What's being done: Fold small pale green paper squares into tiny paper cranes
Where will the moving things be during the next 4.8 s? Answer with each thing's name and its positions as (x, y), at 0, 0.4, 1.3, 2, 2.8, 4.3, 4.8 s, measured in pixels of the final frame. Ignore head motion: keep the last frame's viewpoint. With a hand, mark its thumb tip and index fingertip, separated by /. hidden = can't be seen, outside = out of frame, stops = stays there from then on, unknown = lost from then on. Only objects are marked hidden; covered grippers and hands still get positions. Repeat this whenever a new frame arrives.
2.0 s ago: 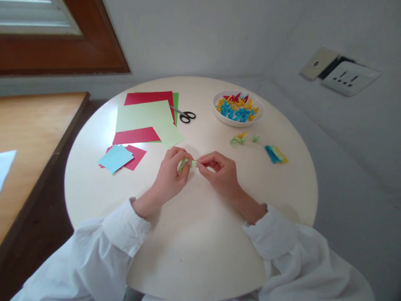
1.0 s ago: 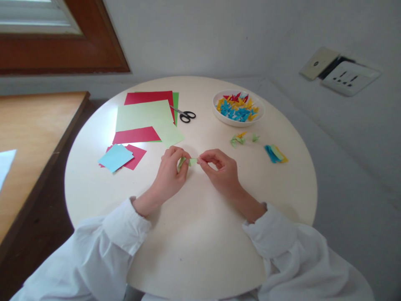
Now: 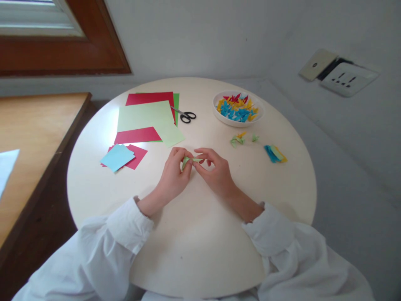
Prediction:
left hand: (188, 162)/(193, 162) (193, 161)/(190, 153) (193, 164)/(190, 153) (196, 158)/(189, 151) (192, 164)/(196, 155) (195, 163)/(192, 158) (198, 160)/(195, 159)
right hand: (196, 163)/(194, 153) (201, 162)/(199, 153) (199, 161)/(193, 165) (198, 162)/(191, 165) (198, 160)/(196, 160) (199, 163)/(200, 167) (198, 164)/(201, 166)

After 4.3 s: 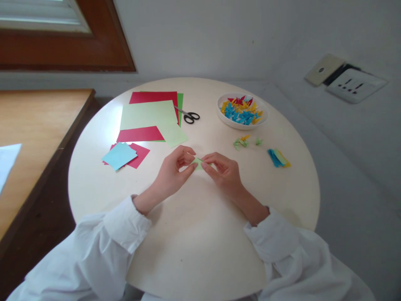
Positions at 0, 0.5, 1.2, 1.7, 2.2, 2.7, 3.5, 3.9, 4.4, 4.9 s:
left hand: (198, 164)/(195, 159) (201, 161)/(197, 160) (199, 160)/(195, 165) (202, 161)/(194, 165) (197, 161)/(192, 164) (197, 163)/(190, 165) (197, 162)/(195, 167) (198, 169)/(196, 161) (200, 168)/(198, 172) (200, 168)/(199, 165)
right hand: (202, 164)/(203, 168) (201, 165)/(203, 167) (200, 164)/(202, 167) (200, 163)/(203, 165) (201, 161)/(202, 162) (203, 161)/(203, 165) (202, 161)/(202, 164) (198, 163)/(197, 165) (203, 160)/(202, 161) (205, 157)/(205, 151)

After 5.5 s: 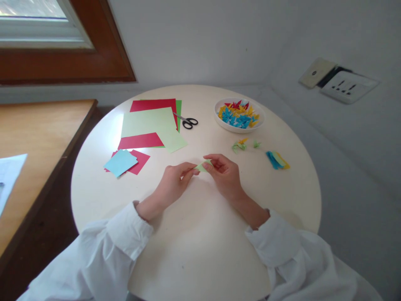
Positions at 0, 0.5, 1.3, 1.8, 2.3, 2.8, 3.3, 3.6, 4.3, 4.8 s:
left hand: (195, 171)/(199, 173) (197, 171)/(197, 176) (199, 163)/(196, 169) (198, 171)/(197, 160) (196, 167)/(196, 165) (197, 168)/(199, 168) (200, 169)/(198, 168) (198, 169)/(197, 169) (196, 169)/(196, 171) (201, 171)/(198, 172)
right hand: (203, 164)/(202, 159) (202, 165)/(201, 159) (203, 163)/(203, 157) (206, 160)/(205, 157) (199, 167)/(198, 159) (203, 170)/(202, 166) (206, 167)/(204, 165) (202, 169)/(201, 168) (203, 166)/(203, 168) (205, 165)/(204, 168)

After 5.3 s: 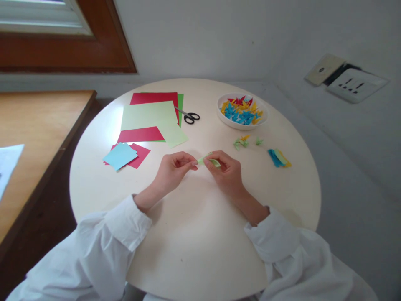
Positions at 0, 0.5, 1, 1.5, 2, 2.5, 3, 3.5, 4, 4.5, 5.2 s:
left hand: (199, 163)/(197, 166) (202, 161)/(195, 158) (201, 161)/(193, 160) (204, 162)/(197, 159) (203, 162)/(194, 162) (203, 163)/(195, 161) (202, 164)/(197, 161) (200, 163)/(196, 163) (203, 164)/(200, 166) (200, 163)/(198, 170) (200, 163)/(195, 171)
right hand: (206, 161)/(205, 163) (208, 159)/(208, 162) (206, 160)/(205, 162) (206, 161)/(206, 162) (205, 161)/(204, 162) (206, 161)/(205, 162) (206, 161)/(205, 162) (204, 161)/(203, 163) (204, 162)/(203, 163) (202, 162)/(201, 164) (199, 164)/(197, 164)

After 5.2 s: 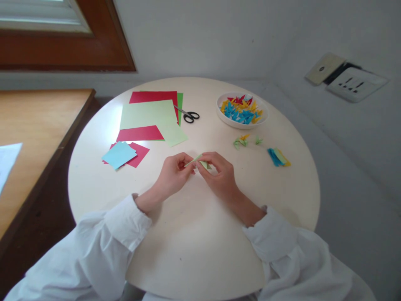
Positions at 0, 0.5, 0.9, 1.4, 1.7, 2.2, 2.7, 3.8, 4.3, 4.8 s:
partly folded pale green origami paper: (199, 161) (193, 160) stops
left hand: (200, 163)/(195, 170) (196, 162)/(193, 157) (194, 163)/(196, 158) (193, 163)/(195, 162) (195, 161)/(194, 161) (195, 161)/(191, 163) (195, 161)/(191, 163) (193, 163)/(194, 159) (192, 162)/(193, 158) (191, 162)/(192, 156)
right hand: (199, 163)/(197, 164) (203, 161)/(200, 161) (202, 162)/(198, 160) (202, 163)/(199, 163) (200, 164)/(198, 164) (199, 163)/(201, 164) (200, 164)/(201, 166) (200, 164)/(201, 165) (199, 162)/(203, 160) (202, 159)/(204, 156)

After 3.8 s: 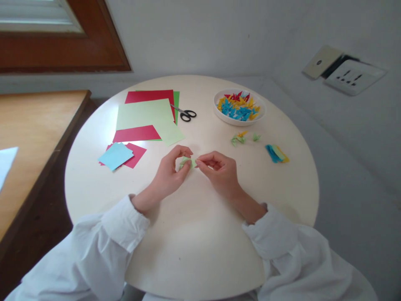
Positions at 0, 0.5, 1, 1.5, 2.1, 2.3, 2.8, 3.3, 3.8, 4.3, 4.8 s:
right hand: (197, 162)/(198, 164) (196, 160)/(200, 159) (199, 157)/(201, 155) (201, 155)/(202, 154) (196, 161)/(198, 152) (197, 161)/(197, 157) (199, 160)/(198, 155) (200, 159)/(198, 156) (200, 159)/(194, 162) (199, 161)/(191, 163) (200, 162)/(190, 163)

